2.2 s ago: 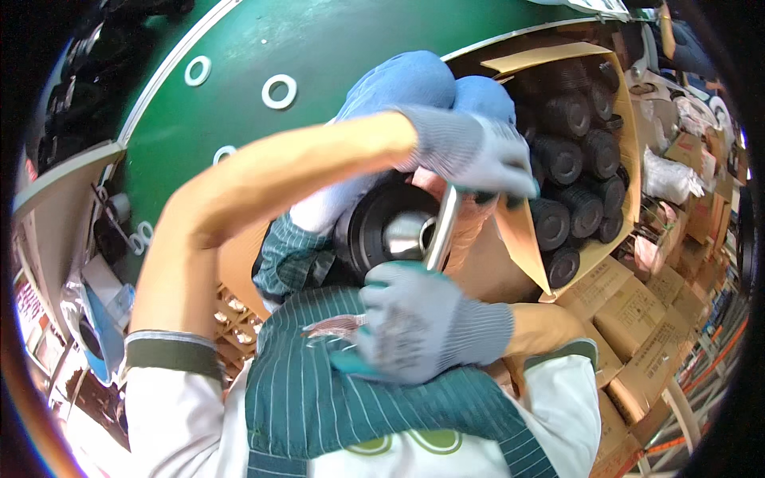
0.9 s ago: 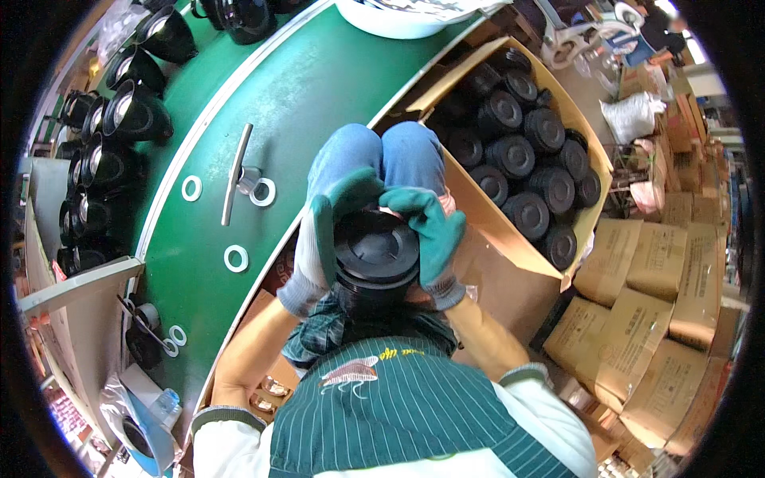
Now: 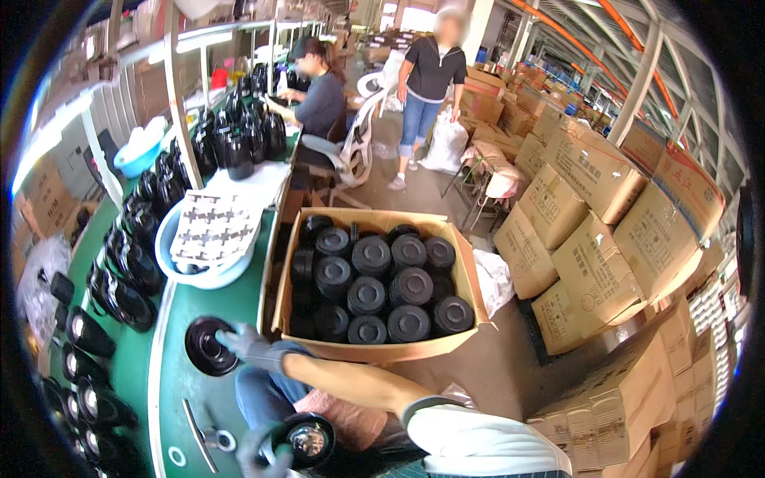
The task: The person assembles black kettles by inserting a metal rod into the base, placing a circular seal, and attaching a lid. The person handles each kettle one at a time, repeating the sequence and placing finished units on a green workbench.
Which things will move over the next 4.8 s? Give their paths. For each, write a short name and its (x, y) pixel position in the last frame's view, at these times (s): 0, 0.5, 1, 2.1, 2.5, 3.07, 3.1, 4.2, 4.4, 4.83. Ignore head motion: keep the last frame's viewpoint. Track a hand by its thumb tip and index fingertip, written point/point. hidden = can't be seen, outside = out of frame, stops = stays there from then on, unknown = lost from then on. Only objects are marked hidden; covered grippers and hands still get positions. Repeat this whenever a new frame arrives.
black kettle body: (301, 445) (293, 453) (319, 447) outside hidden hidden hidden hidden hidden hidden
round black base cap: (212, 344) (205, 361) stops
silver glass flask liner: (307, 440) (298, 449) hidden (342, 457) outside outside outside outside outside hidden
left hand: (272, 450)/(259, 431) (287, 464)/(256, 442) (387, 431)/(349, 401) outside unknown
right hand: (201, 343)/(209, 341) (252, 439)/(233, 413) (379, 457)/(360, 402) (229, 447)/(229, 438) outside outside/(217, 464) outside/(218, 464) outside outside outside

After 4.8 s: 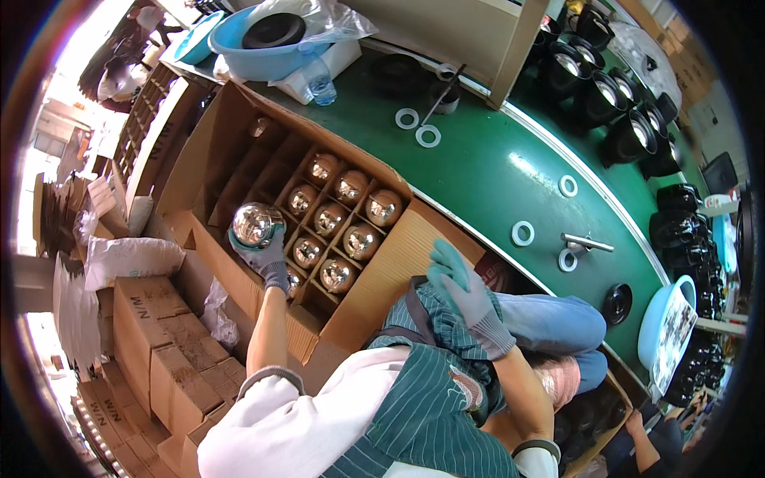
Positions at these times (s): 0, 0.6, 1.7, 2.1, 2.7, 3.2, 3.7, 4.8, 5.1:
round black base cap: (617, 304) (617, 304) (617, 304) (617, 304) (617, 304) (608, 300) (625, 326) (598, 394) (605, 392)
black kettle body with silver liner: (661, 158) (661, 158) (662, 200) (627, 317) (588, 304) (545, 259) (569, 284) (579, 336) (582, 334)
left hand: (281, 226)/(235, 226) (400, 220)/(379, 187) (653, 175)/(665, 176) (631, 299)/(647, 305) (560, 273)/(574, 258) (536, 268)/(544, 263) (566, 297)/(582, 287) (549, 338)/(555, 344) (562, 321)/(562, 330)
right hand: (434, 277)/(441, 242) (501, 291)/(503, 266) (589, 321)/(595, 301) (595, 346)/(624, 337) (587, 369)/(604, 365) (605, 300)/(625, 312) (612, 339)/(635, 337) (565, 426)/(606, 418) (571, 417)/(623, 402)

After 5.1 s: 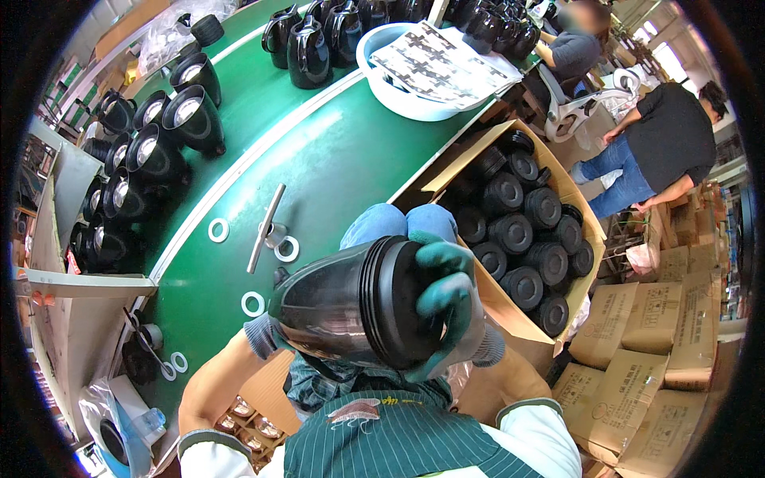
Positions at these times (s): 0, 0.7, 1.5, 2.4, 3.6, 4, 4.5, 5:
metal T-handle wrench: (269, 229) (269, 229) (269, 229) (269, 229) (269, 229) (269, 229) (259, 224) (387, 278)
round black base cap: (406, 301) (441, 271) (428, 300) (422, 271) (428, 284) (472, 238) (389, 287) (384, 311)
black kettle body with silver liner: (332, 305) (349, 283) (325, 294) (336, 288) (340, 293) (417, 285) (378, 324) (365, 347)
left hand: (331, 300)/(352, 284) (285, 262)/(285, 243) (313, 261)/(317, 245) (287, 281)/(283, 255) (285, 277)/(285, 258) (358, 326)/(354, 286) (267, 231)/(250, 217) (381, 304)/(378, 259)
right hand: (406, 381)/(421, 295) (441, 321)/(444, 211) (411, 361)/(419, 259) (421, 285)/(420, 245) (434, 291)/(414, 230) (468, 241)/(444, 213) (451, 253)/(413, 225) (441, 242)/(413, 223)

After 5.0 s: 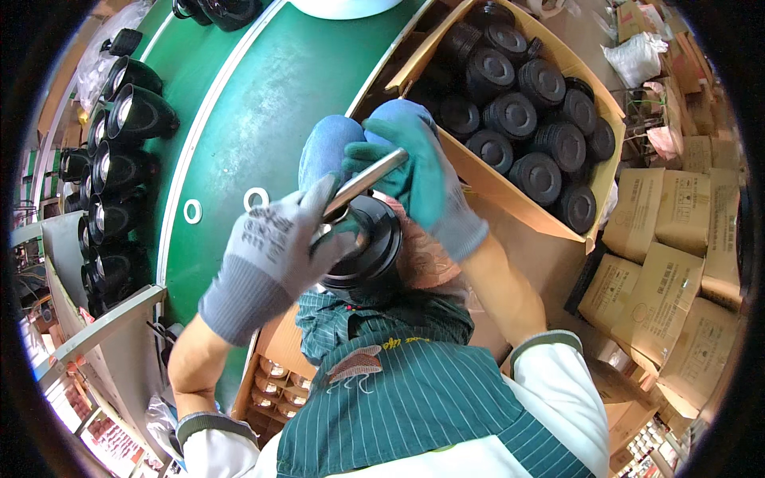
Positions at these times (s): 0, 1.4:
metal T-handle wrench: (349, 201) (356, 217)
round black base cap: (365, 239) (334, 244)
black kettle body with silver liner: (362, 282) (314, 269)
left hand: (349, 235)/(332, 180) (413, 139)/(416, 149)
right hand: (411, 137)/(375, 123) (356, 358)/(346, 327)

